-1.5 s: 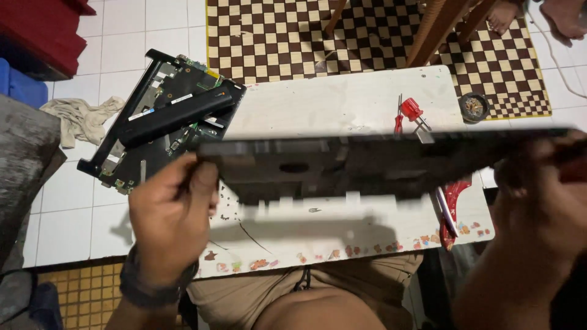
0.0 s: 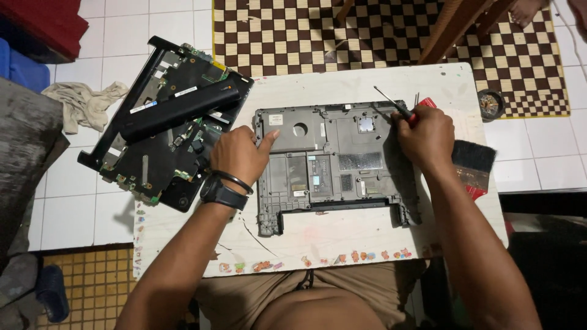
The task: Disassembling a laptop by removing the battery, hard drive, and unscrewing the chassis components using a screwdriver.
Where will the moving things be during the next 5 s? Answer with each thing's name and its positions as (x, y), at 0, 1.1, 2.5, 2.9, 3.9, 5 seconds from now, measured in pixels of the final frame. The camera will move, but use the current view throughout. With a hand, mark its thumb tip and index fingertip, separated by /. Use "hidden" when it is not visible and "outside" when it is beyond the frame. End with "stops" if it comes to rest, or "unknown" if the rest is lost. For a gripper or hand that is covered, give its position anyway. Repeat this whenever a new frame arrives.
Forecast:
screwdriver with red and black handle: (404, 110) (394, 116) (448, 139) (433, 156) (409, 197) (392, 214)
small black hinge piece: (197, 145) (197, 145) (179, 149) (179, 150) (279, 192) (269, 223)
left hand: (273, 136)/(254, 147) (274, 138)/(252, 146) (185, 147)/(180, 138) (185, 150)/(182, 138) (279, 196)/(280, 190) (270, 218)/(272, 220)
right hand: (402, 123)/(406, 123) (397, 133)/(406, 132) (440, 142)/(445, 156) (421, 155)/(422, 162) (399, 199)/(399, 192) (384, 215)/(385, 211)

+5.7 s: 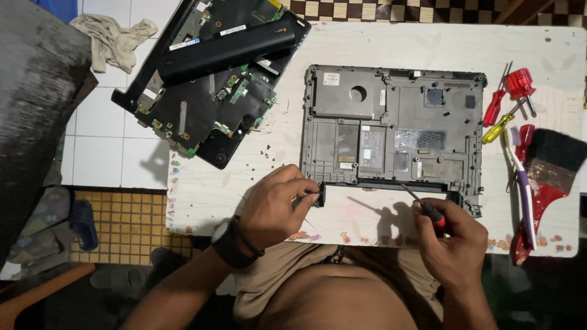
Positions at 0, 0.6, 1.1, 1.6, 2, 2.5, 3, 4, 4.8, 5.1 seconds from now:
screwdriver with red and black handle: (427, 208) (408, 211) (404, 218) (410, 227) (474, 219) (489, 207) (483, 208) (494, 219) (495, 218) (532, 232)
small black hinge piece: (312, 197) (311, 197) (316, 196) (323, 198) (390, 196) (472, 194) (476, 198) (468, 207) stops
left hand: (314, 198)/(316, 193) (315, 194)/(316, 193) (319, 195)/(319, 190) (323, 197)/(323, 187) (450, 213)/(443, 205) (468, 196)/(472, 188) (470, 200)/(470, 194) (472, 198)/(462, 200) (471, 201)/(463, 199) (482, 193)/(475, 193)
right hand: (424, 214)/(419, 207) (407, 216)/(401, 211) (404, 223)/(396, 214) (402, 219)/(400, 216) (461, 218)/(456, 203) (476, 205)/(477, 207) (474, 202)/(475, 210) (473, 207)/(474, 205) (475, 216)/(480, 203) (509, 221)/(514, 212)

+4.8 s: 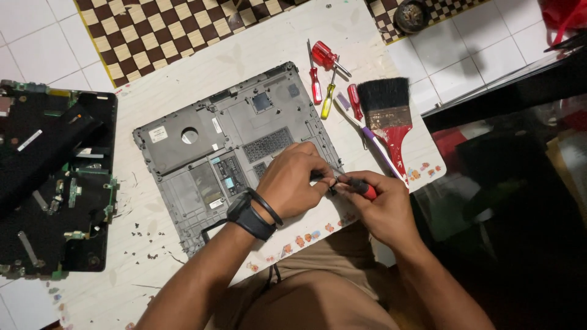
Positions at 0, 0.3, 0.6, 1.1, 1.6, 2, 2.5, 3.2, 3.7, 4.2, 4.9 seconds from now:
screwdriver with red and black handle: (357, 185) (387, 182) (412, 174) (369, 178) (268, 246) (241, 266) (237, 287) (261, 248) (403, 194) (392, 192) (375, 188)
left hand: (329, 182)/(325, 182) (327, 174)/(326, 175) (301, 221)/(300, 212) (116, 283)/(120, 270) (145, 268)/(145, 268) (144, 282)/(154, 282) (161, 303)/(180, 303) (195, 248)/(205, 249) (323, 192)/(326, 189) (338, 194)/(341, 188) (309, 181)/(312, 172)
right hand: (342, 191)/(340, 178) (368, 182)/(368, 172) (409, 185)/(407, 167) (372, 181)/(369, 176) (273, 252)/(275, 244) (246, 276)/(244, 263) (244, 296)/(243, 278) (267, 260)/(263, 236) (405, 197)/(413, 186) (388, 199)/(397, 193) (368, 197)/(369, 194)

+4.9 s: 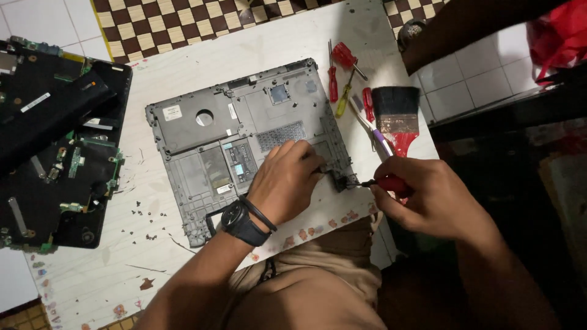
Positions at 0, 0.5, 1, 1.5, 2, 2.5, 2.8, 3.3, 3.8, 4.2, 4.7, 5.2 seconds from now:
screwdriver with red and black handle: (385, 183) (371, 180) (365, 173) (367, 176) (368, 178) (365, 175) (365, 182) (363, 179) (363, 185) stops
left hand: (319, 173)/(323, 165) (357, 187)/(351, 168) (362, 190)/(355, 182) (362, 190)/(364, 182) (348, 187)/(370, 176) (350, 184)/(355, 186) (353, 190)/(362, 189) (336, 189)/(368, 185) (326, 184)/(344, 172) (337, 195)/(339, 179) stops
right hand: (378, 192)/(379, 189) (354, 193)/(377, 185) (364, 184)/(372, 175) (363, 189)/(381, 181) (361, 193)/(398, 184) (373, 200)/(365, 161) (360, 197)/(389, 184) (366, 190)/(368, 181) (367, 195)/(367, 187) (362, 196)/(380, 190) (367, 198)/(375, 192) (368, 202)/(376, 194)

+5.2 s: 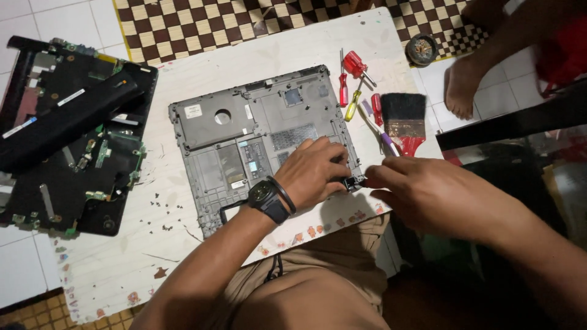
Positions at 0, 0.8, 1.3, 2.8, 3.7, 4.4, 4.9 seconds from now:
screwdriver with red and black handle: (369, 183) (380, 179) (392, 169) (279, 181) (278, 188) stops
small black hinge piece: (121, 180) (121, 180) (121, 180) (208, 223) (206, 227) (213, 224) (215, 226)
left hand: (345, 192)/(347, 178) (337, 185)/(349, 176) (202, 174)/(202, 164) (201, 229)/(206, 218) (212, 235)/(203, 224) (207, 218)/(217, 215) (212, 220)/(217, 224)
right hand: (375, 196)/(383, 189) (389, 189)/(388, 176) (374, 159)/(370, 151) (291, 182)/(290, 170) (290, 193)/(290, 179) stops

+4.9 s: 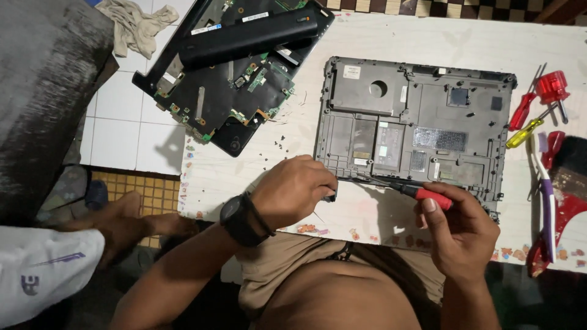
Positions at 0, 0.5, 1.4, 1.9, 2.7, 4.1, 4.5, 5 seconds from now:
screwdriver with red and black handle: (411, 191) (407, 193) (405, 195) (401, 197) (358, 198) (354, 196) (365, 215) (363, 224)
small black hinge piece: (329, 193) (329, 194) (331, 192) (326, 190) (317, 194) stops
left hand: (333, 187)/(333, 192) (326, 187)/(335, 188) (326, 190)/(329, 197) (325, 198)/(331, 179) (270, 185)/(265, 178) (283, 197)/(281, 185) (292, 202)/(304, 196) (292, 202)/(303, 208)
right hand: (426, 202)/(428, 187) (423, 203)/(425, 190) (421, 206)/(422, 192) (419, 207)/(421, 193) (370, 209)/(374, 190) (369, 209)/(371, 190) (384, 229)/(387, 210) (382, 238)/(379, 217)

